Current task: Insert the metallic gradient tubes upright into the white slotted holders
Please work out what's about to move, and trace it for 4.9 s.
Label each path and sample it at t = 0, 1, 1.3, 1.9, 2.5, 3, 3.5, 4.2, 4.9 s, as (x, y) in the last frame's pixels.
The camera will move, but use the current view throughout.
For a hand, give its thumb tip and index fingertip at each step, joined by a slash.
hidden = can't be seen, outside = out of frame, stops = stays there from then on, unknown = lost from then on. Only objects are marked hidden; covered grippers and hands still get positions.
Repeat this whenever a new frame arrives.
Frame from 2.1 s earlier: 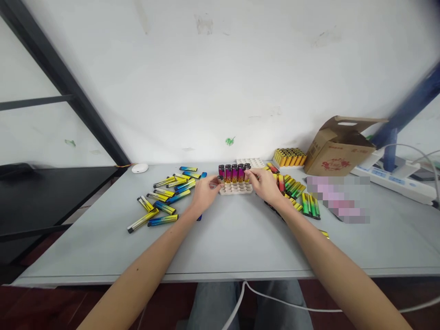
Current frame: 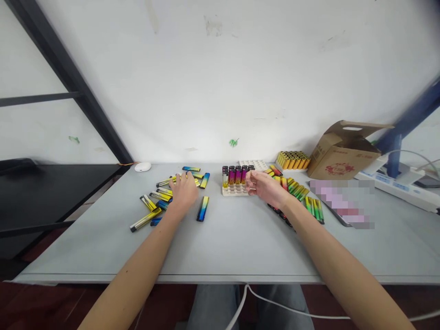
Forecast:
silver-yellow gradient lighter: (181, 183) (240, 179) (242, 180) (218, 181) (220, 187) (219, 191) (219, 191) (220, 191) (228, 191)
left hand: (191, 184)/(196, 180) (238, 202)/(250, 206) (230, 188)/(235, 178) (216, 174)/(222, 179) (217, 174)/(224, 184) (219, 178)/(221, 188) (220, 181)/(222, 187) (220, 181)/(222, 187) (236, 185)/(231, 188)
right hand: (251, 173)/(251, 181) (241, 177)/(237, 188) (243, 176)/(236, 182) (246, 182)/(245, 186) (239, 193)/(232, 191) (242, 191)/(237, 189) (242, 192)/(237, 190) (242, 192)/(237, 191) (240, 184)/(235, 183)

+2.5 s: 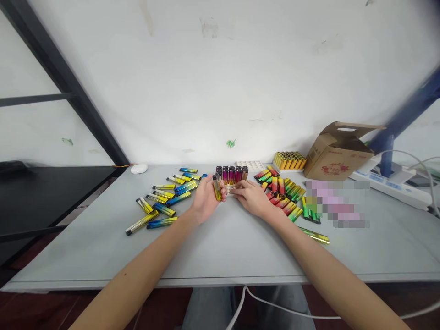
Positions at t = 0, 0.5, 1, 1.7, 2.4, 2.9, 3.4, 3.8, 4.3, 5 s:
silver-yellow gradient lighter: (217, 189) (216, 193) (216, 193) (217, 193) (225, 193) (229, 187) (230, 181) (229, 182) stops
left hand: (213, 175)/(221, 186) (216, 180)/(218, 189) (217, 182)/(219, 188) (217, 183)/(219, 188) (233, 186)/(228, 189) (233, 195)/(231, 192) (224, 195)/(222, 197) (224, 196)/(225, 201) stops
right hand: (236, 194)/(230, 193) (239, 192)/(234, 190) (239, 193)/(234, 191) (239, 193)/(234, 192) (236, 185)/(232, 184) (235, 184)/(235, 183) (236, 181)/(238, 178) (234, 183)/(232, 179) (232, 185)/(229, 181) (234, 183)/(229, 176)

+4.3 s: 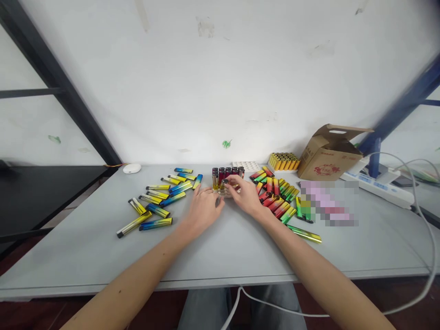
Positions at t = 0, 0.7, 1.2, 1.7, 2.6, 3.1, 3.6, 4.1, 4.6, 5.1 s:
silver-yellow gradient lighter: (177, 178) (177, 178) (177, 178) (177, 178) hidden hidden (183, 182) (220, 182) (237, 189) (220, 191)
left hand: (221, 198)/(222, 201) (221, 199)/(221, 202) (216, 197)/(216, 199) (212, 195)/(214, 199) (193, 183)/(195, 181) (196, 184)/(197, 180) (202, 182)/(202, 184) (211, 175)/(222, 173) (222, 183)/(234, 192) (227, 190)/(227, 191)
right hand: (227, 185)/(225, 181) (229, 184)/(225, 176) (230, 186)/(226, 171) (273, 173)/(272, 168) (242, 187)/(241, 184) (241, 187)/(241, 185) (243, 185)/(241, 182) (225, 196)/(223, 179) (238, 179)/(236, 178) (248, 168)/(236, 174)

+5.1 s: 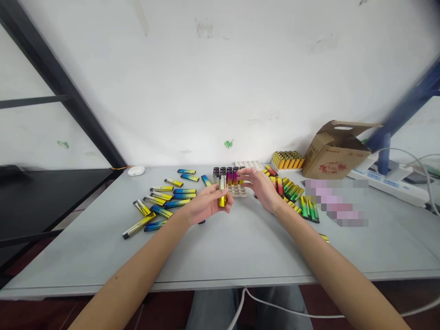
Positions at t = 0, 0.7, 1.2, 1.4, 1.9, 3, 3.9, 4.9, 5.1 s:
silver-yellow gradient lighter: (223, 192) (214, 192) (215, 194) (216, 194) (218, 196) (227, 195) (232, 182) stops
left hand: (230, 190)/(230, 191) (212, 176)/(216, 189) (217, 184)/(218, 190) (218, 185)/(219, 190) (219, 184)/(220, 192) (238, 195)/(239, 199) (212, 182)/(214, 183) (198, 185)/(193, 184) (195, 183)/(189, 179)
right hand: (251, 168)/(239, 174) (250, 170)/(242, 175) (250, 169)/(241, 176) (251, 169)/(241, 176) (251, 168)/(242, 176) (232, 189)/(230, 185) (236, 181)/(239, 177) (241, 183)/(238, 171) (240, 183)/(238, 172)

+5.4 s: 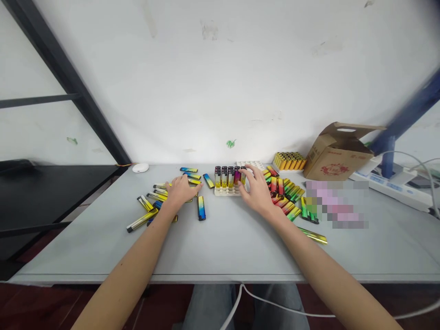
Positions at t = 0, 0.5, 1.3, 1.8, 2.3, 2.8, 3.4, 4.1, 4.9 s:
silver-yellow gradient lighter: (179, 182) (213, 173) (219, 183) (208, 181) (211, 187) (213, 188) (216, 190) (222, 189) (229, 193)
left hand: (202, 183)/(190, 179) (217, 184)/(208, 160) (221, 178)/(225, 181) (203, 168)/(212, 179) (211, 177)/(213, 184) (213, 180)/(216, 185) (216, 180)/(219, 188) (221, 180)/(229, 187) (237, 195)/(239, 197)
right hand: (241, 183)/(238, 172) (239, 182)/(234, 177) (230, 185)/(226, 187) (249, 169)/(240, 178) (247, 170)/(240, 178) (247, 170)/(240, 178) (248, 170)/(241, 178) (251, 169)/(241, 176) (233, 187)/(233, 181)

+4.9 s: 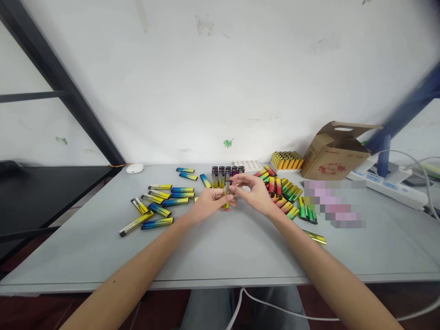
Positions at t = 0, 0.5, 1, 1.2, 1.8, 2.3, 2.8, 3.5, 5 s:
silver-yellow gradient lighter: (227, 194) (234, 185) (237, 180) stops
silver-yellow gradient lighter: (159, 187) (159, 187) (159, 187) (159, 187) (159, 187) (168, 183) (177, 182) (200, 180) (209, 189)
left hand: (235, 196)/(237, 198) (234, 194)/(233, 192) (223, 186)/(225, 191) (221, 185)/(223, 189) (193, 183)/(184, 183) (190, 181)/(185, 180) (188, 181)/(176, 175) (216, 177)/(215, 174) (209, 179)/(212, 186)
right hand: (230, 188)/(231, 182) (237, 178)/(240, 175) (242, 178)/(243, 173) (241, 179)/(242, 175) (242, 180)/(238, 175) (242, 182)/(236, 173) (242, 182)/(237, 173) (241, 180)/(241, 165) (246, 176)/(241, 170)

